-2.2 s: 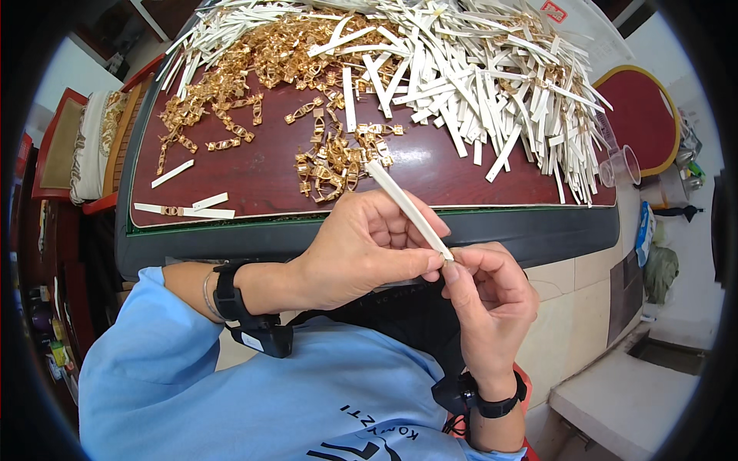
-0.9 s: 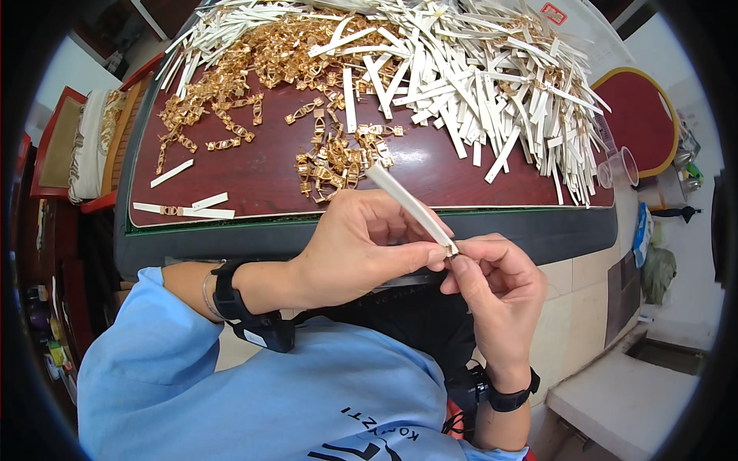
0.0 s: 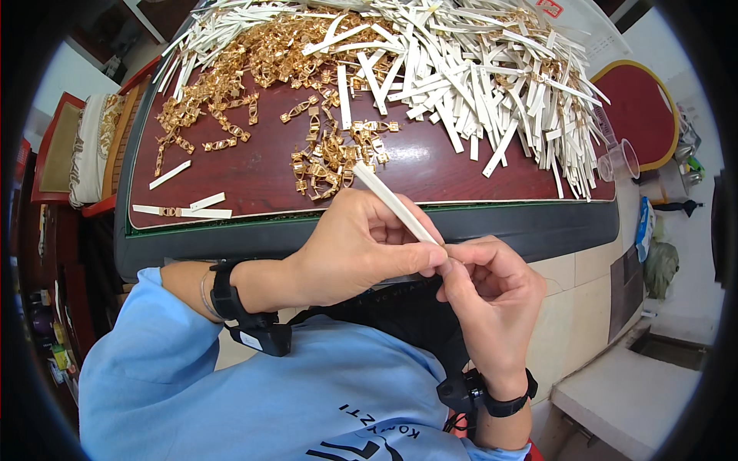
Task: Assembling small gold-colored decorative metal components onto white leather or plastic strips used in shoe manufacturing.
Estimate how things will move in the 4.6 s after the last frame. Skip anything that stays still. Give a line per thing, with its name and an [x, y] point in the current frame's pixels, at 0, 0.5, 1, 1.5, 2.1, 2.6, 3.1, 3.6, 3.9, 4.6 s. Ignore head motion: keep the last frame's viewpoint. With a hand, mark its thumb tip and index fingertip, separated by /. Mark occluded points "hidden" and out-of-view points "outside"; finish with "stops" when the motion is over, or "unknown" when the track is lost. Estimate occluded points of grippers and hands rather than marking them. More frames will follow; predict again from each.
white strap with gold ornament attached: [434, 242] [431, 235] [428, 253] [423, 245] [426, 261] [426, 243] [423, 235] [419, 233] [440, 209] hidden
left hand: [433, 264]/[437, 252] [432, 239]/[436, 230] [438, 272]/[446, 269] [438, 263]/[446, 267] [437, 274]/[450, 278] [436, 256]/[444, 258] [437, 250]/[444, 254] [436, 248]/[440, 251] [434, 229]/[446, 233] [433, 251]/[444, 253]
right hand: [446, 265]/[444, 257] [466, 272]/[455, 262] [466, 274]/[463, 261] [453, 278]/[455, 262] [449, 281]/[459, 268] [452, 269]/[453, 261] [461, 254]/[457, 253] [458, 249]/[452, 249] [473, 217]/[465, 220] [381, 423]/[356, 393]

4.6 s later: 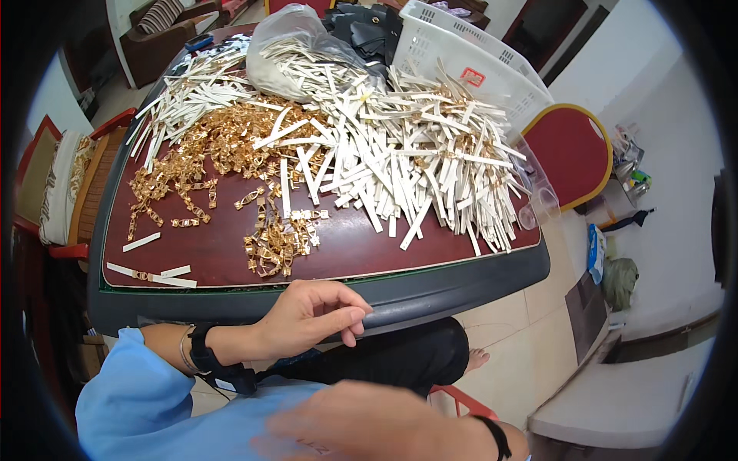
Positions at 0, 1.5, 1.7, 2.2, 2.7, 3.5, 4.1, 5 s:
gold metal ornament: [309, 214] [287, 212] [292, 209] [362, 292] [370, 323] [407, 274] [402, 314] [398, 319]
white leather strip: [415, 226] [415, 226] [415, 226] [415, 226] [415, 226] [383, 250] [369, 299] [364, 310]
left hand: [358, 313]/[369, 314] [291, 209]/[295, 206] [291, 205]/[292, 203] [338, 277]/[336, 260] [343, 310]/[352, 293] [352, 276]/[365, 280] [349, 283]/[355, 288] [347, 294]/[345, 294]
right hand: [324, 435]/[301, 410] [376, 280]/[376, 263] [370, 276]/[372, 247] [358, 298]/[354, 277] [371, 325]/[366, 320] [410, 278]/[410, 279] [408, 321]/[402, 317] [410, 325]/[396, 319]

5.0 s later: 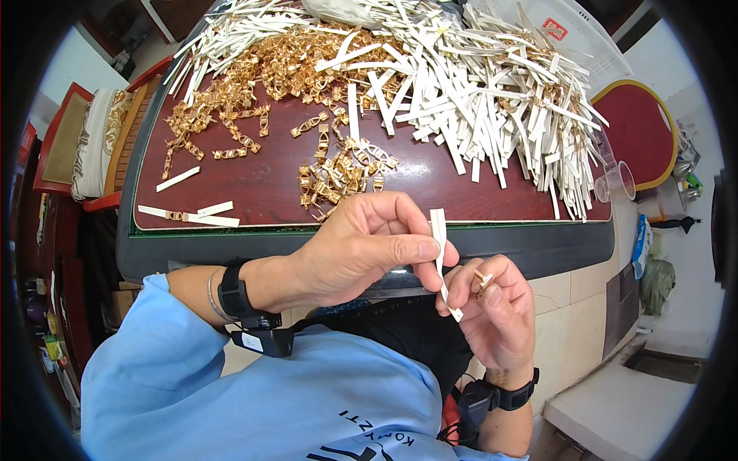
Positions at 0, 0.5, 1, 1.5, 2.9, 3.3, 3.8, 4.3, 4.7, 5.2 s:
gold metal ornament: [483, 282] [491, 284] [503, 280] [469, 291] [461, 288] [460, 289] [463, 310] [475, 287] [471, 279] [513, 221]
white leather strip: [442, 265] [439, 276] [439, 277] [420, 247] [419, 256] [417, 258] [410, 274] [405, 267] [401, 283] [495, 273]
left hand: [428, 244]/[424, 244] [431, 258]/[455, 210] [436, 290]/[431, 283] [423, 244]/[395, 258] [415, 257]/[386, 267] [432, 276]/[403, 266] [435, 301]/[444, 278] [433, 290]/[437, 281] [434, 284]/[438, 277] [434, 260]/[447, 239]
right hand: [495, 290]/[478, 281] [501, 292]/[482, 285] [518, 287]/[492, 283] [469, 297]/[468, 286] [457, 291]/[465, 283] [455, 290]/[463, 288] [448, 303]/[460, 300] [460, 291]/[479, 280] [489, 282]/[486, 249] [515, 212]/[519, 206]

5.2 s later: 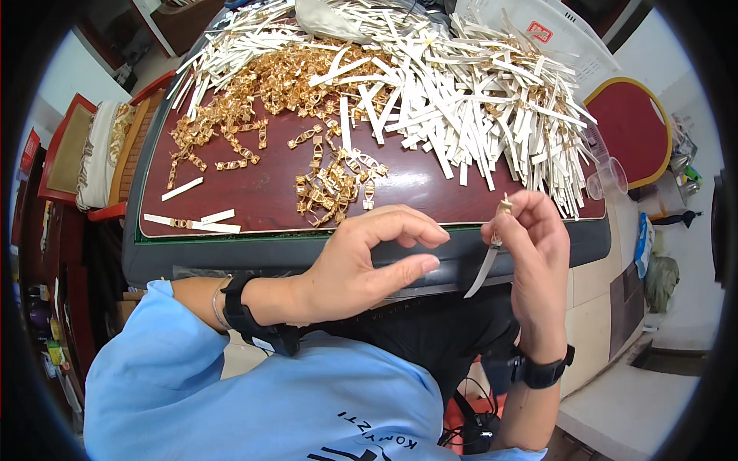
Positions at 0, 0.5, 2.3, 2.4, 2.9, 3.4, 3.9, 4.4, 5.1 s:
gold metal ornament: [502, 221] [453, 174] [450, 276] [450, 275] [458, 282] [461, 305] [456, 299] stops
white leather strip: [483, 271] [457, 247] [467, 349] [466, 348] [471, 353] hidden hidden hidden hidden
white leather strip: [443, 157] [443, 157] [402, 266] [401, 265] [404, 273] [409, 272] [405, 276] [403, 279] [408, 288]
left hand: [425, 261]/[437, 240] [426, 253]/[435, 247] [414, 249]/[402, 249] [413, 249]/[401, 249] [419, 270]/[408, 262] [422, 287]/[431, 270] [424, 286]/[432, 279] [428, 285]/[437, 280] [425, 291]/[436, 287]
right hand: [503, 212]/[507, 206] [454, 174]/[457, 162] [444, 286]/[455, 269] [444, 286]/[453, 269] [455, 292]/[460, 273] [447, 304]/[460, 298] [449, 299]/[458, 294] [449, 297]/[457, 291] [440, 303]/[448, 296]

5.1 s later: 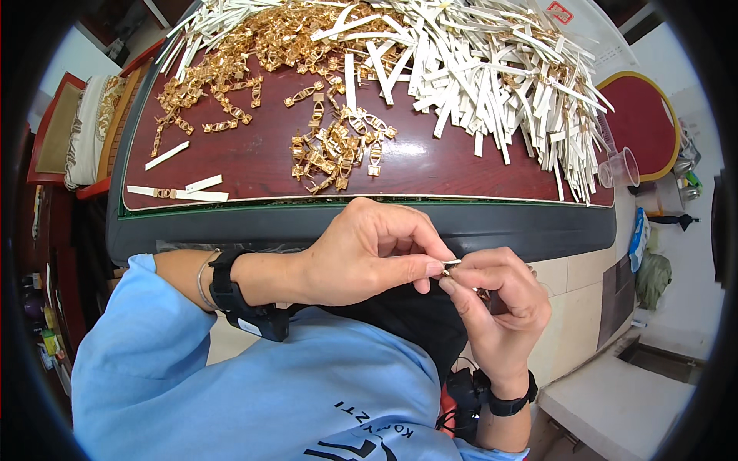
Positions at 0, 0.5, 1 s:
gold metal ornament: [465, 284] [469, 263] [451, 254]
white leather strip: [420, 266] [424, 250] [420, 247]
left hand: [435, 269]/[447, 265] [438, 257]/[453, 251] [435, 247]/[450, 242]
right hand: [450, 283]/[460, 276] [449, 266]/[466, 256] [447, 261]/[460, 251]

